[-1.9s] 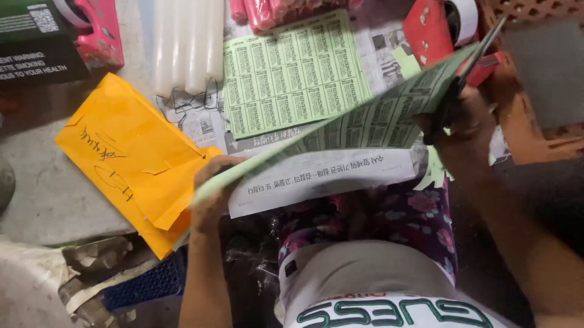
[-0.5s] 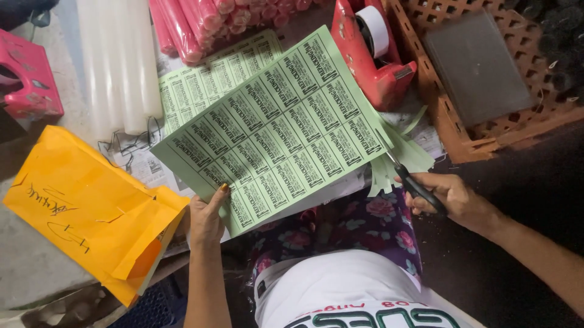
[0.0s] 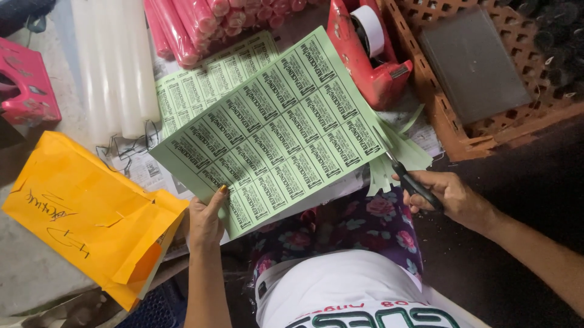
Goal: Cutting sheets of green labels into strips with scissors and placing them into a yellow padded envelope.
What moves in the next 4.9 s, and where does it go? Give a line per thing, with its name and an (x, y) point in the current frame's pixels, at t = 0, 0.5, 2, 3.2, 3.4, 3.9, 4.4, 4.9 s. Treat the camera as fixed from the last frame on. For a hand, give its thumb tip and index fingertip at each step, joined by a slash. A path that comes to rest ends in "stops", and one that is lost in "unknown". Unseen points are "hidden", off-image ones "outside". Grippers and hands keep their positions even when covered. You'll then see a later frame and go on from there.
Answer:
black-handled scissors: (398, 167) (398, 167) (405, 174) (399, 155) (403, 152) (393, 144) (387, 127) (378, 120)
green label sheet: (271, 136) (272, 137) (292, 153) (304, 172) (309, 174) (305, 173) (309, 175) (308, 177)
left hand: (224, 190)/(224, 194) (224, 192)/(217, 197) (237, 205)/(238, 200) (245, 215)/(247, 211) (249, 216)/(251, 213) (248, 216)/(249, 215) (252, 217)/(254, 219) (251, 215)/(254, 214)
right hand: (411, 197)/(394, 176) (414, 195)/(395, 175) (410, 196)/(404, 198) (411, 181)/(399, 183) (410, 171)/(385, 163) (399, 172)/(393, 174) (398, 153)/(376, 140) (384, 144)/(376, 148)

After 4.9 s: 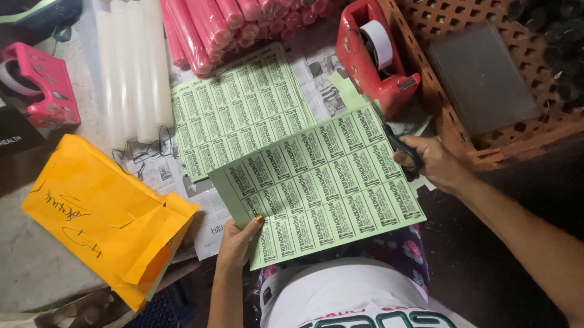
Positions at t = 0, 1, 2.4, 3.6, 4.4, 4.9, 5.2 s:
black-handled scissors: (388, 130) (265, 90) (373, 177) (399, 189) stops
green label sheet: (318, 184) (282, 190) (261, 203) (282, 166) stops
left hand: (261, 221)/(264, 220) (196, 220)/(216, 194) (230, 248)/(225, 256) (230, 205)/(215, 205) (232, 205)/(221, 195) stops
right hand: (394, 153)/(386, 157) (284, 153)/(261, 108) (379, 212)/(375, 184) (419, 219)/(395, 198) (419, 219)/(396, 197) (418, 218)/(397, 198) (412, 226)/(396, 204)

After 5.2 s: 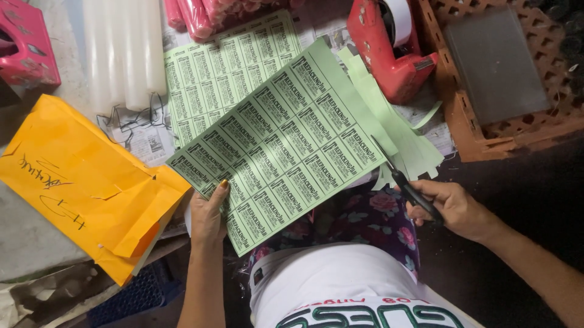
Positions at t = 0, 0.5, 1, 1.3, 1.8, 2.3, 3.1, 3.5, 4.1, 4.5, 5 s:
black-handled scissors: (397, 174) (409, 175) (411, 178) (411, 166) (411, 161) (410, 147) (405, 124) (395, 112) (399, 113) (367, 133) (375, 160)
green label sheet: (281, 148) (297, 157) (299, 156) (312, 166) (314, 164) (324, 171) (331, 169) (326, 161) (248, 103) (239, 79) (236, 80)
left hand: (227, 184)/(213, 175) (241, 188)/(235, 198) (244, 186)/(232, 194) (254, 189)/(248, 198) (259, 190)/(250, 202) (262, 194)/(250, 194) (268, 185)/(266, 191) (269, 181)/(267, 185) (204, 121)/(200, 131) (195, 88)/(188, 92) (188, 149)/(192, 144)
right hand: (411, 211)/(395, 190) (417, 203)/(403, 191) (411, 205)/(403, 192) (421, 190)/(404, 187) (416, 193)/(403, 182) (421, 169)/(398, 166) (396, 135)/(391, 136) (388, 131)/(387, 128) (401, 148)/(396, 127) (362, 169)/(358, 147) (372, 194)/(373, 172)

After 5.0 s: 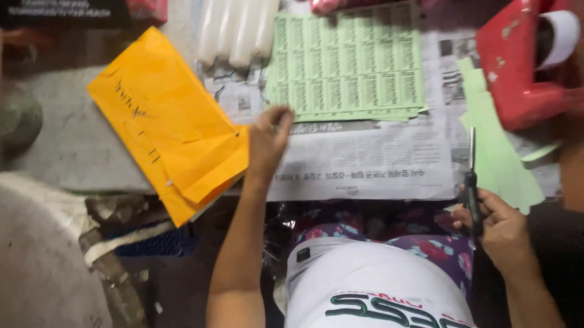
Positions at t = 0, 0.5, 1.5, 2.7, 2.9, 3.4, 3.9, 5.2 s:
black-handled scissors: (471, 180) (427, 169) (431, 174) (429, 178) (420, 181) (396, 180) (412, 156) (457, 148)
green label sheet: hidden hidden hidden (224, 146) (225, 142) (216, 212) (319, 172) (368, 180)
left hand: (292, 117)/(295, 114) (220, 166)/(209, 141) (234, 170)/(226, 182) (222, 166)/(211, 176) (227, 148)/(216, 175) (265, 164)/(266, 164) (372, 129)/(372, 131) (304, 231)/(307, 228)
right hand: (458, 213)/(462, 191) (421, 208)/(424, 178) (424, 211)/(426, 181) (422, 214)/(425, 183) (415, 217)/(416, 187) (383, 215)/(387, 186) (390, 190)/(414, 160) (446, 185)/(460, 151)

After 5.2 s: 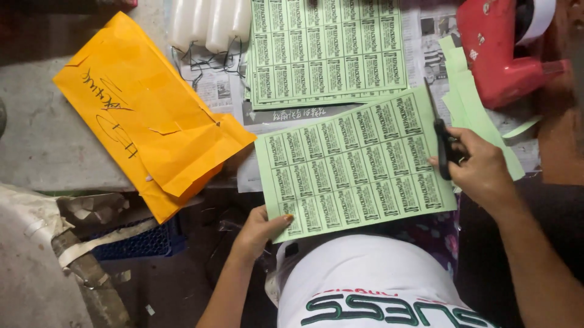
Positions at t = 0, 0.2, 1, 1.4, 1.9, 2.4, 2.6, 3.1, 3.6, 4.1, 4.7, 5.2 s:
black-handled scissors: (440, 127) (473, 110) (497, 78) (433, 105) (448, 114) (512, 222) (496, 221) (490, 173) (474, 181) (479, 185) (481, 185) (501, 233)
green label sheet: (354, 164) (352, 131) (354, 137) (338, 143) (337, 151) (340, 125) (349, 106) (359, 112) (363, 135) (355, 139) (355, 140) (347, 133)
left hand: (292, 219)/(295, 216) (287, 197)/(287, 188) (255, 138)/(260, 128) (271, 154)/(267, 155) (277, 177)/(276, 175) (282, 167)/(282, 162) (290, 156)/(286, 155) (300, 155)/(297, 158) (306, 165)/(300, 161) (300, 171)/(294, 162) (302, 169)/(293, 161) (295, 171)/(280, 162)
right hand: (430, 165)/(443, 130) (448, 141)/(478, 110) (459, 119)/(477, 90) (420, 140)/(427, 114) (440, 149)/(447, 123) (515, 253)/(501, 225) (500, 248)/(481, 226) (495, 204)/(477, 182) (476, 206)/(464, 192) (489, 209)/(474, 209) (490, 207)/(475, 206) (515, 254)/(495, 247)

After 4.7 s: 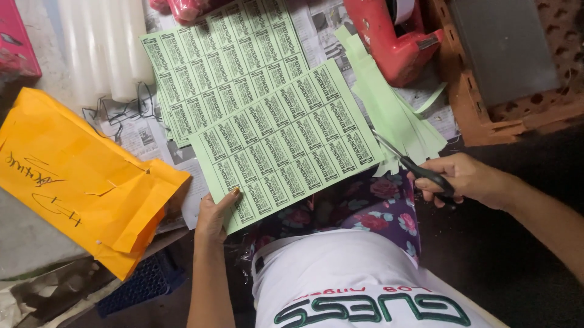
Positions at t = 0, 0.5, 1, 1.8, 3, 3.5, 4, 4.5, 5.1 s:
black-handled scissors: (407, 163) (440, 203) (405, 150) (404, 150) (402, 156) (414, 156) (410, 139) (408, 138) (408, 122)
green label sheet: (286, 147) (280, 140) (280, 124) (280, 123) (288, 132) (302, 139) (310, 146) (307, 144) (311, 149)
left hand: (238, 191)/(232, 184) (236, 193)/(223, 186) (238, 185)/(211, 194) (236, 184)/(222, 177) (244, 188)/(237, 178) (255, 189)/(249, 179) (256, 196)/(250, 185) (253, 197)/(249, 188) (254, 199)/(251, 192)
right hand: (418, 183)/(408, 184) (454, 221)/(438, 218) (418, 180)/(398, 161) (418, 180)/(397, 161) (406, 185)/(399, 174) (407, 171)/(400, 170) (416, 159)/(415, 168) (407, 164)/(407, 165) (396, 134)/(399, 144)

